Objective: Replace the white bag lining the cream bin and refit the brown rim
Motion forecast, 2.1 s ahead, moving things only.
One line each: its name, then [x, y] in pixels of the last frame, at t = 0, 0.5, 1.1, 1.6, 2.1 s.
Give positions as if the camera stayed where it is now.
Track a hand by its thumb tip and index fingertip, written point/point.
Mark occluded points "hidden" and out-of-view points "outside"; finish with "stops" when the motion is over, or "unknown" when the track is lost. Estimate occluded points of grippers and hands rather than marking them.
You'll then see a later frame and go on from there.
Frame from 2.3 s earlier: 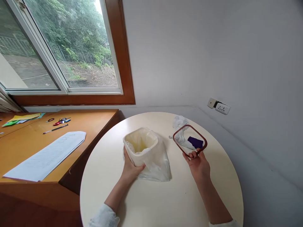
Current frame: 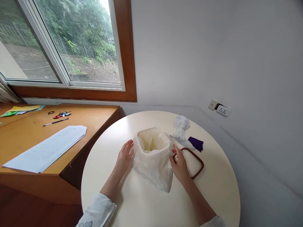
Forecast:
empty white bin liner: [153, 160] [153, 160] [153, 148] [153, 142] [152, 147]
left hand: [128, 145]/[132, 140] [136, 153]/[135, 151] [125, 138]/[124, 137] [112, 132]/[113, 130] [103, 140]/[101, 134]
right hand: [172, 155]/[173, 145] [171, 154]/[170, 152] [186, 138]/[184, 137] [196, 135]/[196, 133] [203, 143]/[205, 142]

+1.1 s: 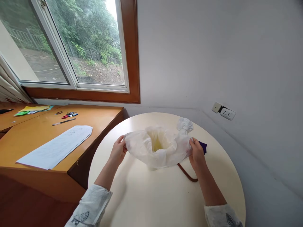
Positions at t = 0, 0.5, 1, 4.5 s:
empty white bin liner: [158, 148] [159, 143] [157, 147] [180, 156]
left hand: [130, 138]/[129, 137] [119, 132]/[120, 130] [111, 139]/[109, 134] [158, 175]/[162, 169]
right hand: [190, 139]/[188, 139] [200, 137]/[200, 135] [207, 145]/[209, 144] [207, 128]/[207, 131]

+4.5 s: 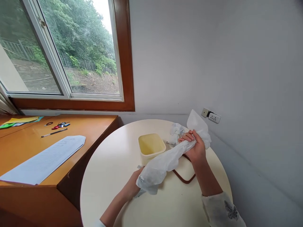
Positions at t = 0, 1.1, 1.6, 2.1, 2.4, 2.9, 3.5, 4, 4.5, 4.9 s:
empty white bin liner: [170, 158] [159, 175] [160, 178] [153, 192] [148, 194] [146, 195] [148, 171] [140, 179] [126, 165] [119, 157]
left hand: [151, 179]/[156, 173] [168, 167]/[163, 149] [160, 172]/[159, 152] [170, 157]/[162, 141] [149, 144]/[153, 143] [142, 140]/[143, 148] [116, 137]/[114, 139] [132, 171]/[134, 179] unknown

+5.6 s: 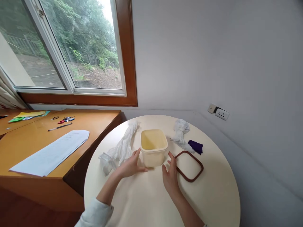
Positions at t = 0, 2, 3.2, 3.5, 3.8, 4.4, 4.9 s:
filled white plastic bag: [180, 132] hidden [165, 153] [163, 149] [159, 148] [158, 148] [160, 151]
left hand: [146, 167]/[144, 148] [151, 164]/[143, 150] [167, 144]/[171, 133] [165, 137]/[167, 134] [159, 131]/[158, 135] [160, 133]/[160, 137] [160, 141]/[161, 138]

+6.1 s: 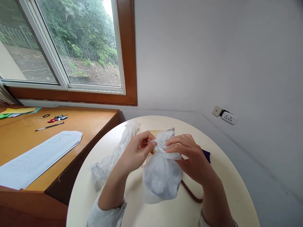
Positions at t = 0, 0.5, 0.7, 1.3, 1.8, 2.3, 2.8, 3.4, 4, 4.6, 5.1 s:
filled white plastic bag: [162, 173] [157, 174] [157, 175] [164, 173] [169, 174] [169, 176] [165, 174] [164, 173] [163, 172] [166, 168] [164, 166]
left hand: [158, 141]/[156, 146] [160, 141]/[158, 145] [160, 141]/[158, 147] [161, 140]/[157, 146] [164, 149]/[163, 149] [163, 151]/[160, 150] [158, 141]/[153, 142] [159, 140]/[154, 141] [154, 138]/[148, 138] [156, 140]/[151, 140] [156, 139]/[149, 139]
right hand: [173, 151]/[166, 155] [170, 158]/[169, 157] [171, 158]/[171, 163] [166, 153]/[178, 161] [167, 156]/[181, 162] [169, 152]/[183, 161] [170, 151]/[175, 162] [164, 150]/[167, 156] [170, 145]/[168, 156] [167, 148]/[164, 143] [171, 146]/[166, 136]

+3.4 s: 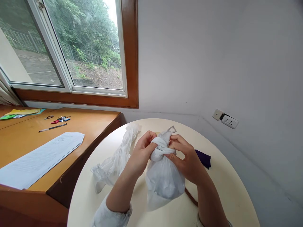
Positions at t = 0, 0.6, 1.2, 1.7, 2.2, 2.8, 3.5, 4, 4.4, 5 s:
filled white plastic bag: [165, 174] [163, 173] [166, 169] [165, 167] [167, 167] [167, 167] [149, 177] [143, 180] [130, 163] [150, 127]
left hand: [161, 142]/[156, 143] [156, 140]/[149, 140] [158, 142]/[153, 143] [157, 141]/[151, 141] [157, 139]/[152, 143] [158, 140]/[154, 142] [155, 155]/[160, 155] [155, 152]/[162, 150] [134, 144]/[137, 142] [143, 133]/[144, 129]
right hand: [165, 152]/[168, 158] [171, 147]/[169, 158] [167, 151]/[165, 145] [172, 148]/[167, 138] [178, 136]/[170, 137] [185, 132]/[171, 140] [197, 130]/[181, 139] [204, 130]/[194, 132] [200, 131]/[197, 133] [206, 132]/[204, 133]

